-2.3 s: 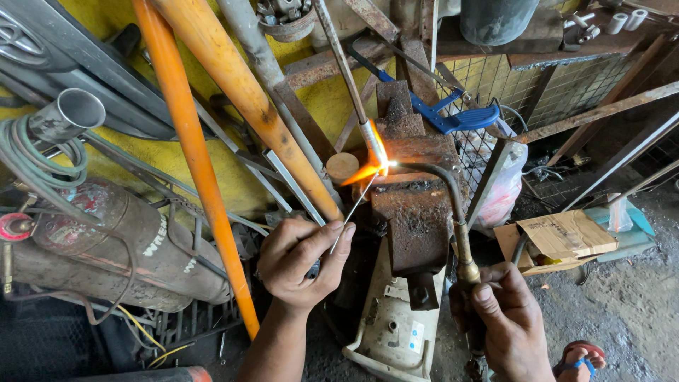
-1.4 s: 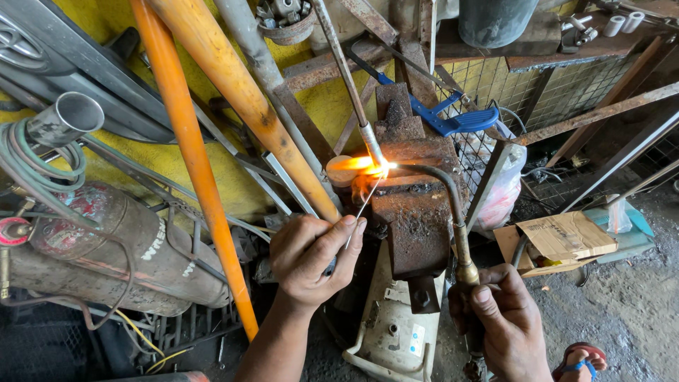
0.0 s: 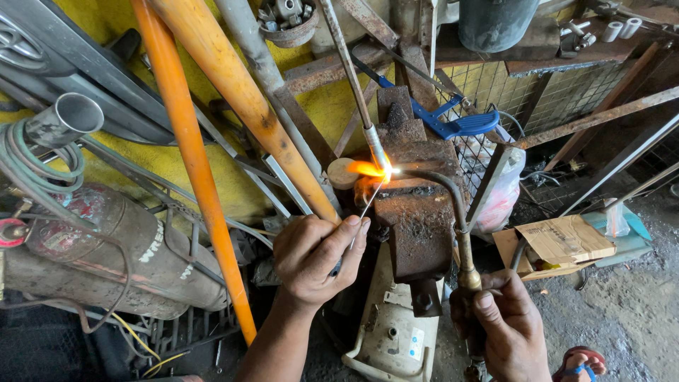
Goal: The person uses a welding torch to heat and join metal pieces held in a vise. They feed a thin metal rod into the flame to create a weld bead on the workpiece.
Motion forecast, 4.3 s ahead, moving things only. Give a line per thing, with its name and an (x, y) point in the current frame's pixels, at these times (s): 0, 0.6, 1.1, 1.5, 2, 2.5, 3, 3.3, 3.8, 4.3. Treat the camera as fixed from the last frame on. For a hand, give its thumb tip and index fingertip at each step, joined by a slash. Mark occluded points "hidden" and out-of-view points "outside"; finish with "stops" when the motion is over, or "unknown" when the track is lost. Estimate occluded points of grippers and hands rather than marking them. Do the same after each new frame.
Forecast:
gas welding torch with curved neck: (467, 263) (467, 264) (465, 265) (466, 265) (473, 271) (471, 249) (468, 242) (479, 224) (660, 241) (592, 98)
short thin filler rod: (366, 210) (361, 211) (349, 213) (350, 212) (282, 205) (269, 215) (261, 214) (265, 210) (319, 167) (297, 318)
black lighter: (335, 267) (328, 276) (317, 280) (318, 281) (258, 255) (245, 249) (236, 252) (236, 244) (295, 182) (274, 350)
left hand: (367, 225)/(358, 217) (359, 228)/(351, 221) (349, 231)/(338, 229) (348, 232)/(336, 228) (278, 218)/(268, 212) (263, 221)/(259, 220) (253, 224)/(247, 224) (258, 216)/(251, 217) (315, 160)/(316, 160) (281, 309)/(286, 323)
right hand: (482, 294)/(477, 288) (484, 297)/(479, 289) (480, 298)/(476, 288) (479, 298)/(477, 289) (493, 299)/(490, 290) (495, 277)/(489, 271) (492, 264)/(484, 259) (503, 250)/(497, 249) (655, 203)/(636, 216) (625, 133)/(631, 146)

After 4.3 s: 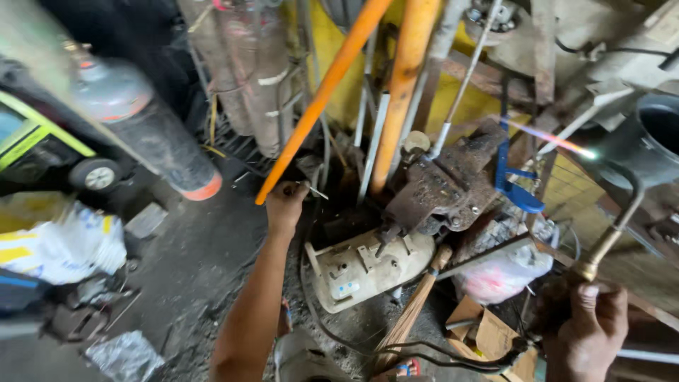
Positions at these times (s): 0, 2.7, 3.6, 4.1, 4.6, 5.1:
gas welding torch with curved neck: (597, 251) outside outside outside outside outside
black lighter: (289, 191) hidden hidden outside hidden hidden
right hand: (588, 287)/(582, 298) outside outside outside outside outside

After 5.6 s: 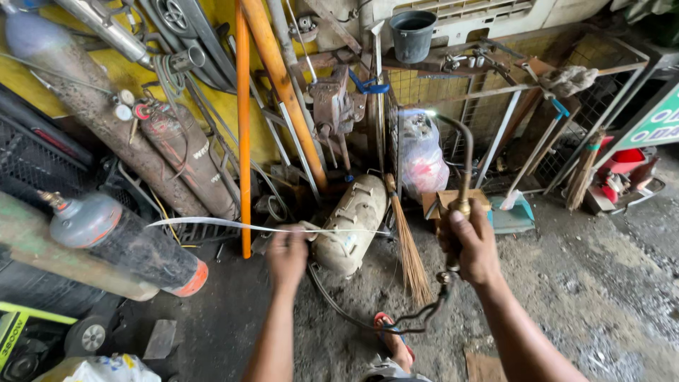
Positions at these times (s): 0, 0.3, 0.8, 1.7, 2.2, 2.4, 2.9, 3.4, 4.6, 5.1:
gas welding torch with curved neck: (464, 195) (465, 160) (418, 104) (392, 84) (393, 84) (391, 88) (382, 102) (356, 116) (378, 99) (379, 100)
long bent filler rod: (260, 228) (208, 190) (245, 135) (290, 127) (294, 126) (286, 127) (285, 150) (331, 172) (231, 160) (234, 164)
black lighter: hidden (239, 198) (273, 139) (309, 133) (311, 131) (304, 132) (301, 152) (344, 169) (260, 167) (263, 169)
left hand: (300, 227)/(308, 228) (224, 174)/(233, 176) (266, 119)/(267, 119) (296, 116)/(294, 118) (299, 116)/(299, 118) (292, 118)/(293, 120) (288, 145)/(287, 146) (329, 167)/(327, 169) (244, 148)/(248, 155) (245, 153)/(249, 159)
right hand: (449, 213)/(450, 212) (462, 174)/(457, 182) (424, 114)/(418, 120) (402, 88)/(394, 98) (403, 88)/(396, 99) (400, 91)/(393, 102) (391, 103)/(384, 116) (369, 113)/(361, 124) (386, 100)/(381, 111) (387, 101)/(383, 112)

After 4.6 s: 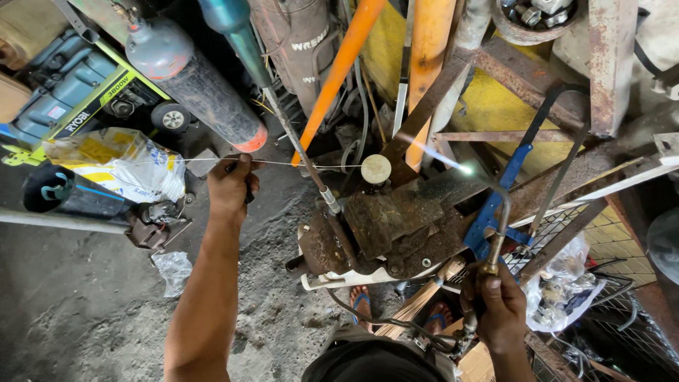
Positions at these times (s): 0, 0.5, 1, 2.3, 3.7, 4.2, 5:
gas welding torch with curved neck: (494, 255) (496, 255) (451, 244) (399, 245) (454, 306) outside outside
long bent filler rod: (212, 159) (201, 173) (70, 373) outside (132, 233) (154, 147) (231, 63)
black lighter: (244, 189) (238, 199) outside outside (154, 242) (170, 163) (250, 90)
left hand: (247, 150)/(252, 156) (236, 162)/(243, 167) (57, 379)/(75, 381) outside (146, 224)/(153, 223) (168, 140)/(180, 141) (264, 76)/(269, 79)
right hand: (494, 276)/(471, 272) (499, 275)/(475, 275) (465, 263)/(446, 267) (416, 259)/(406, 271) (455, 321)/(437, 307) outside outside

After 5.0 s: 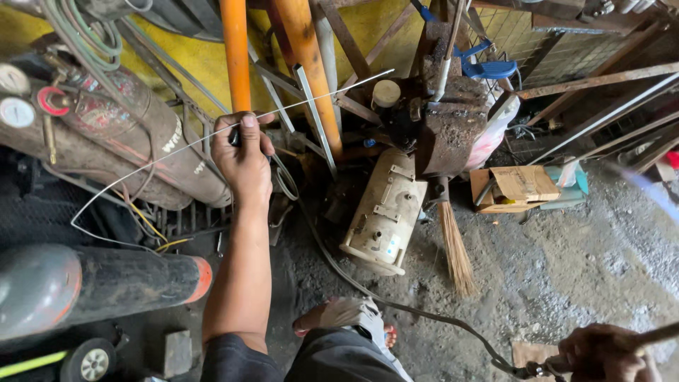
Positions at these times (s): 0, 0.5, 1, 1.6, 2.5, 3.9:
gas welding torch with curved neck: (642, 341) (455, 365) (473, 344) (431, 365) (367, 292) (343, 223)
long bent filler rod: (207, 137) (225, 43) outside (372, 37) (465, 8) (514, 50)
black lighter: (244, 142) (251, 60) (290, 101) (360, 36) (455, 4) hidden
left hand: (249, 115)/(251, 117) (266, 58)/(266, 62) (309, 99)/(310, 100) (375, 46)/(376, 53) (473, 0)/(474, 14) (531, 24)/(528, 31)
right hand: (621, 341)/(584, 328) (488, 359)/(480, 347) (457, 350)/(443, 341) (417, 362)/(406, 354) (345, 285)/(356, 281) (332, 212)/(339, 220)

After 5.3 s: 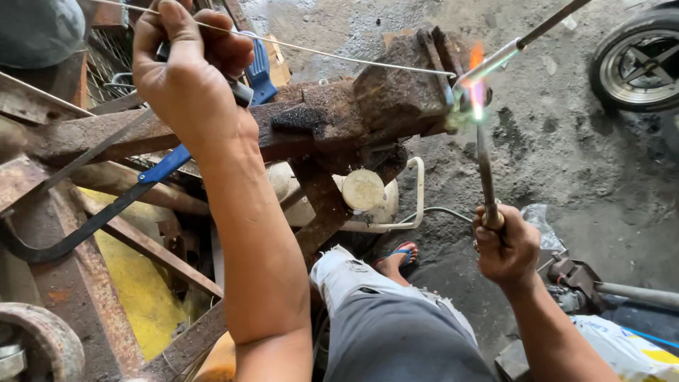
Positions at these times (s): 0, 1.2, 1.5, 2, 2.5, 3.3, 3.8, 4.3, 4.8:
gas welding torch with curved neck: (490, 207) (460, 201) (460, 197) (462, 193) (461, 193) (460, 192) (451, 195) stops
long bent filler rod: (207, 27) (197, 69) (196, 70) (191, 71) (212, 65) (194, 75) (194, 76) (211, 77) (193, 80)
black lighter: (217, 83) (203, 117) (204, 118) (203, 120) (227, 114) (202, 124) (206, 125) (222, 124) (206, 128)
left hand: (168, 3)/(190, 2) (150, 48)/(166, 45) (150, 50)/(167, 46) (150, 54)/(165, 49) (181, 51)/(195, 45) (146, 59)/(162, 53) (150, 60)/(169, 54) (170, 61)/(185, 56) (147, 64)/(164, 56)
right hand: (481, 221)/(482, 212) (454, 213)/(452, 203) (454, 210)/(453, 201) (454, 206)/(451, 196) (452, 207)/(450, 198) (452, 205)/(449, 197) (444, 205)/(442, 199) stops

